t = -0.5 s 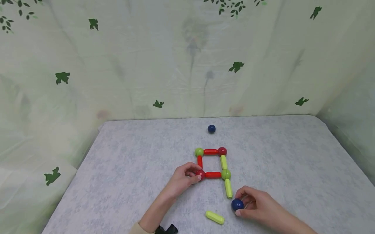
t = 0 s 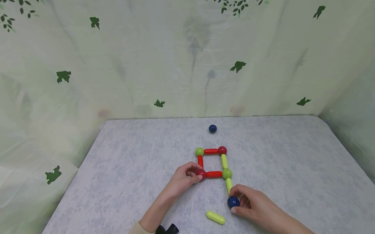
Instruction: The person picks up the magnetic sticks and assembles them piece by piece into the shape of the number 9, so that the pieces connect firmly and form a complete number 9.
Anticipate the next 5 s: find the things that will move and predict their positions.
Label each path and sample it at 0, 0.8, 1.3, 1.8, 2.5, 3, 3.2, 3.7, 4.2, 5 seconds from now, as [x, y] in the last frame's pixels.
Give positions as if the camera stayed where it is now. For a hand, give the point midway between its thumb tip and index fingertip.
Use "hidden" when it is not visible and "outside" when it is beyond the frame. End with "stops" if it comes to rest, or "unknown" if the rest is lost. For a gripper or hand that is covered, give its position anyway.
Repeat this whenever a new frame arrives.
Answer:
lime green magnetic stick: [216, 218] [216, 218] [216, 218] [216, 217] [216, 203] stops
left hand: [197, 173] [197, 172] [196, 174] [211, 215] [211, 205] [213, 205] [211, 202] [190, 163] [189, 148] [199, 131]

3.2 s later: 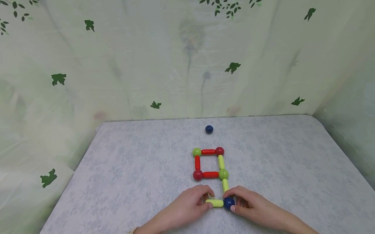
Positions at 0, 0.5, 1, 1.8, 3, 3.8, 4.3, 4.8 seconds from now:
dark blue magnetic ball: [209, 129] [209, 129] [209, 129] [209, 129] [203, 132] [174, 138] [176, 160] [187, 192]
left hand: [208, 202] [187, 163] [185, 149] [195, 132] [200, 131] [172, 137] [174, 160] [185, 192]

